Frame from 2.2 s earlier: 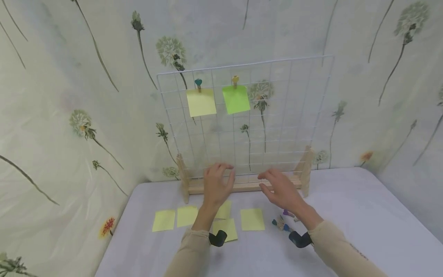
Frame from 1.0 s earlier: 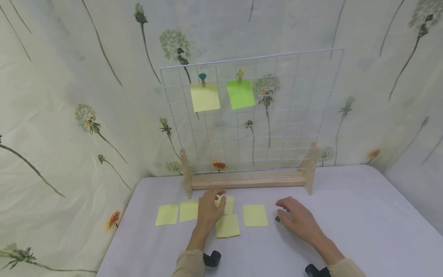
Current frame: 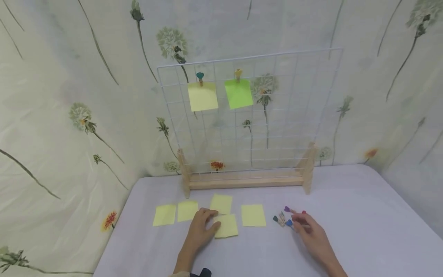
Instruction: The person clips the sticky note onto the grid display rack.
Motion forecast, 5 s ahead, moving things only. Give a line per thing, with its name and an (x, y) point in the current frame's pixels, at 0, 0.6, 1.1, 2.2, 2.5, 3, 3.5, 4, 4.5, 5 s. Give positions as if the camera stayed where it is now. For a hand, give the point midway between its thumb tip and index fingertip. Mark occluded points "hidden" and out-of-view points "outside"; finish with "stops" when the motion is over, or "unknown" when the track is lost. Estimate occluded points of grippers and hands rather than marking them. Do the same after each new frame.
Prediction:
pale yellow sticky note: (226, 225) (226, 225) (226, 225) (224, 223) (224, 221) (219, 216) (222, 216) (219, 218) (224, 227) (222, 231)
left hand: (227, 214) (231, 218) (230, 219) (232, 230) (231, 226) (226, 219) (223, 216) stops

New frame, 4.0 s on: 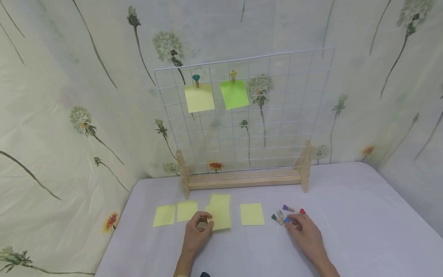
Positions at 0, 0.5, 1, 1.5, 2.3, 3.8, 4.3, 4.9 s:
pale yellow sticky note: (218, 217) (223, 226) (221, 230) (219, 226) (235, 200) (254, 168) (262, 154) (267, 141)
wooden clip with blue heart: (289, 221) (287, 222) (288, 220) (287, 221) (288, 220) (291, 176) (287, 156) (286, 140)
left hand: (221, 217) (222, 215) (223, 214) (223, 213) (237, 188) (256, 156) (264, 144) (268, 131)
right hand: (292, 216) (293, 216) (293, 217) (293, 218) (295, 216) (299, 175) (295, 156) (293, 139)

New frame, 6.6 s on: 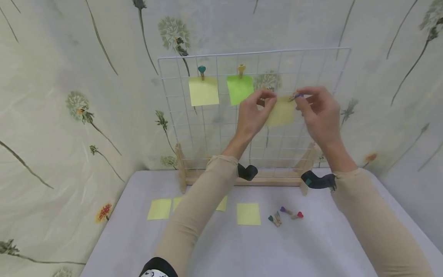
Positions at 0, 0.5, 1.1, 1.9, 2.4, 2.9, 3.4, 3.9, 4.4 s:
pale yellow sticky note: (280, 112) (282, 100) (287, 95) (280, 92) stops
wooden clip with blue heart: (295, 97) (294, 88) (299, 83) (294, 77) (291, 74) (285, 70) (283, 72) stops
left hand: (281, 99) (284, 88) (291, 84) (282, 80) stops
right hand: (303, 96) (303, 88) (307, 81) (303, 77) (298, 73) (295, 69) (292, 70) stops

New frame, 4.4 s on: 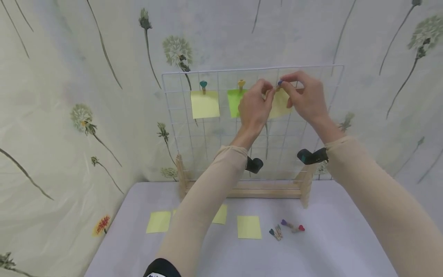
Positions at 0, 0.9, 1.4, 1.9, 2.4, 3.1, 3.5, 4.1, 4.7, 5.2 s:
left hand: (280, 91) (277, 92) (276, 91) (275, 93) (272, 95) (268, 120) (266, 128) (260, 161) (255, 187) (244, 203)
right hand: (288, 84) (290, 80) (289, 80) (291, 82) (298, 90) (287, 143) (284, 162) (287, 197) (285, 210) (288, 218)

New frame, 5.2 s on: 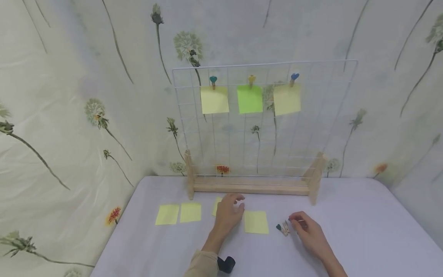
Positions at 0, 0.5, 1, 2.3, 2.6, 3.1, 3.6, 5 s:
pale yellow sticky note: (217, 206) (217, 206) (217, 206) (228, 205) (229, 209) (226, 209) (228, 209) (245, 206)
left hand: (251, 199) (233, 202) (226, 202) (224, 203) (225, 204) (224, 204) (225, 204) (229, 196)
right hand: (296, 215) (304, 218) (314, 220) (314, 220) (312, 223) (318, 219) stops

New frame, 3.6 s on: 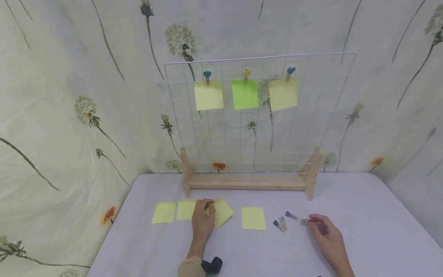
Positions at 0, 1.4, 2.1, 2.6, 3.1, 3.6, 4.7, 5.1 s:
pale yellow sticky note: (221, 212) (225, 208) (205, 181) (196, 160) (199, 150) (196, 145) (192, 138) (192, 135)
wooden clip with red heart: (307, 221) (307, 220) (308, 216) (297, 215) (290, 215) (282, 210) (255, 178) (249, 170)
left hand: (222, 201) (226, 194) (206, 169) (200, 149) (203, 137) (200, 134) (200, 126) (200, 124)
right hand: (315, 215) (316, 215) (316, 212) (307, 211) (300, 211) (291, 207) (264, 177) (258, 169)

